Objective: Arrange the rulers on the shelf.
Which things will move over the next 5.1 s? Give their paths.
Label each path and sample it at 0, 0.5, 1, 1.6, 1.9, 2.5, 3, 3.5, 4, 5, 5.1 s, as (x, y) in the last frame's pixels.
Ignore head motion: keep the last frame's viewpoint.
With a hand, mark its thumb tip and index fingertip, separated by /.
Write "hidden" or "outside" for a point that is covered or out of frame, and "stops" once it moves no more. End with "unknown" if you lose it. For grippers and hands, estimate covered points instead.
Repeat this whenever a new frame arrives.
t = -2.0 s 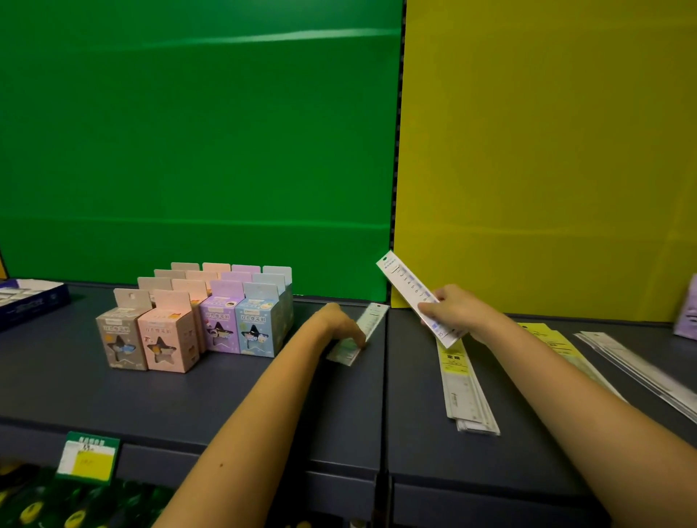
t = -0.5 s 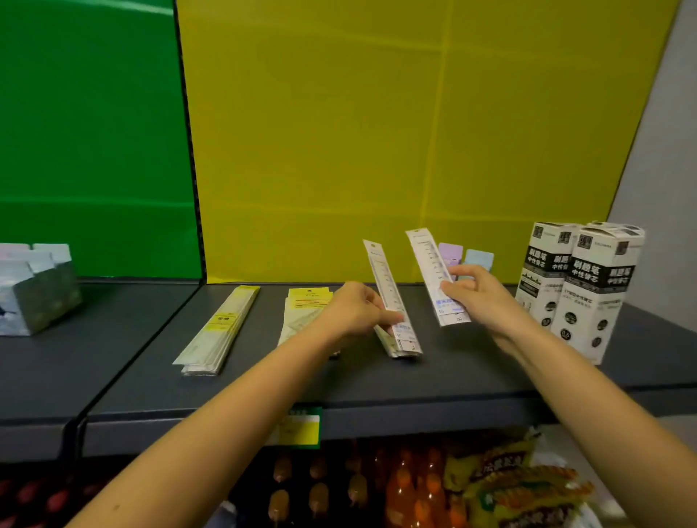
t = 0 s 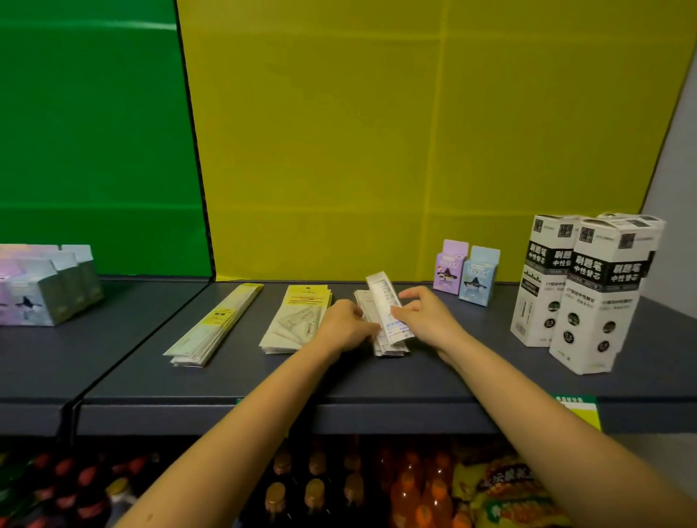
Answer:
white packaged short ruler: (389, 308) (380, 321) stops
small purple star-window box: (449, 269) (449, 269) (448, 268) (446, 270) (445, 269) (436, 264) (271, 229) outside outside outside outside
small blue star-window box: (478, 277) (478, 277) (478, 277) (475, 277) (474, 278) (487, 287) (345, 255) (50, 291) outside outside outside
left hand: (378, 324)/(374, 326) (373, 311)/(368, 302) (392, 281)/(386, 273) (444, 275)/(420, 257) (448, 273)/(427, 250) (446, 272)/(438, 257) (275, 237)/(263, 206) outside outside outside outside
right hand: (389, 307)/(396, 295) (390, 317)/(385, 309) (442, 289)/(456, 269) (464, 279)/(490, 273) (464, 282)/(480, 272) (477, 288)/(491, 273) (334, 258)/(346, 240) (43, 280)/(66, 263) outside/(27, 292) (1, 303)/(11, 275) outside/(16, 273)

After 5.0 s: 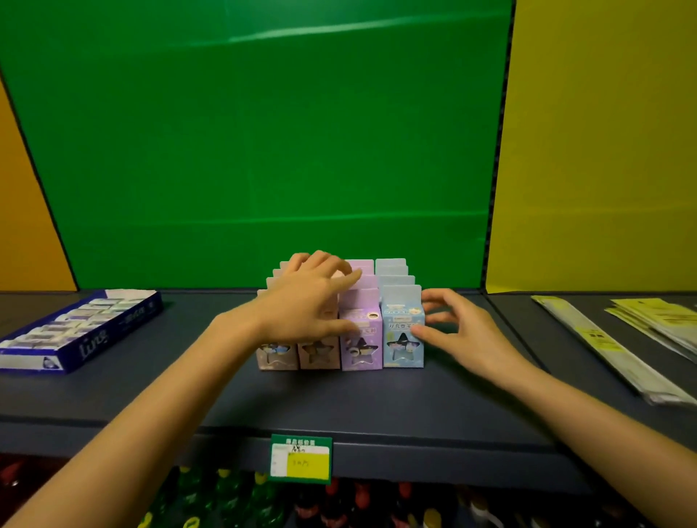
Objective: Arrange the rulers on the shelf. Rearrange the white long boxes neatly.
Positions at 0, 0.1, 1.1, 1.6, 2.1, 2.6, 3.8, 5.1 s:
left hand: (365, 324)/(366, 265) (346, 306)/(332, 237) (271, 294)/(300, 296) (258, 268)/(301, 291) (255, 269)/(290, 287) (309, 263)/(311, 274) outside outside
right hand: (411, 327)/(416, 295) (411, 325)/(414, 293) (437, 275)/(391, 290) (431, 267)/(392, 289) (435, 263)/(411, 280) (603, 326)/(587, 327) outside outside

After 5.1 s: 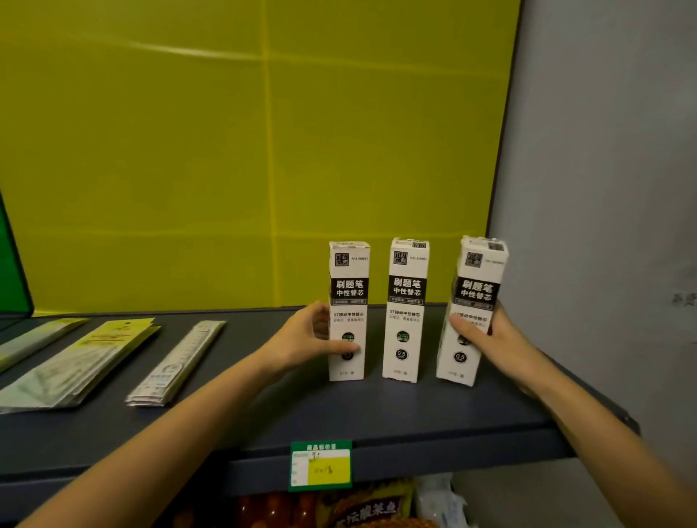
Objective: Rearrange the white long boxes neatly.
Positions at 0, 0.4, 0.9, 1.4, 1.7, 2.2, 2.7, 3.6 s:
long white pen-refill box: (348, 311) (355, 308) (304, 315) stops
long white pen-refill box: (405, 311) (405, 311) (343, 313) stops
long white pen-refill box: (472, 311) (432, 311) (382, 308) stops
left hand: (354, 346)/(344, 311) (362, 346)/(365, 316) (330, 358)/(328, 325) (327, 359)/(325, 324) (326, 361)/(324, 323) (177, 325)/(182, 322) (150, 363)/(163, 349) (46, 339)/(64, 329)
right hand: (450, 314)/(455, 293) (419, 327)/(428, 289) (366, 335)/(378, 293) (361, 344)/(371, 301) (358, 349)/(371, 301) (386, 337)/(388, 324) (180, 375)/(195, 356) (83, 351)/(103, 330)

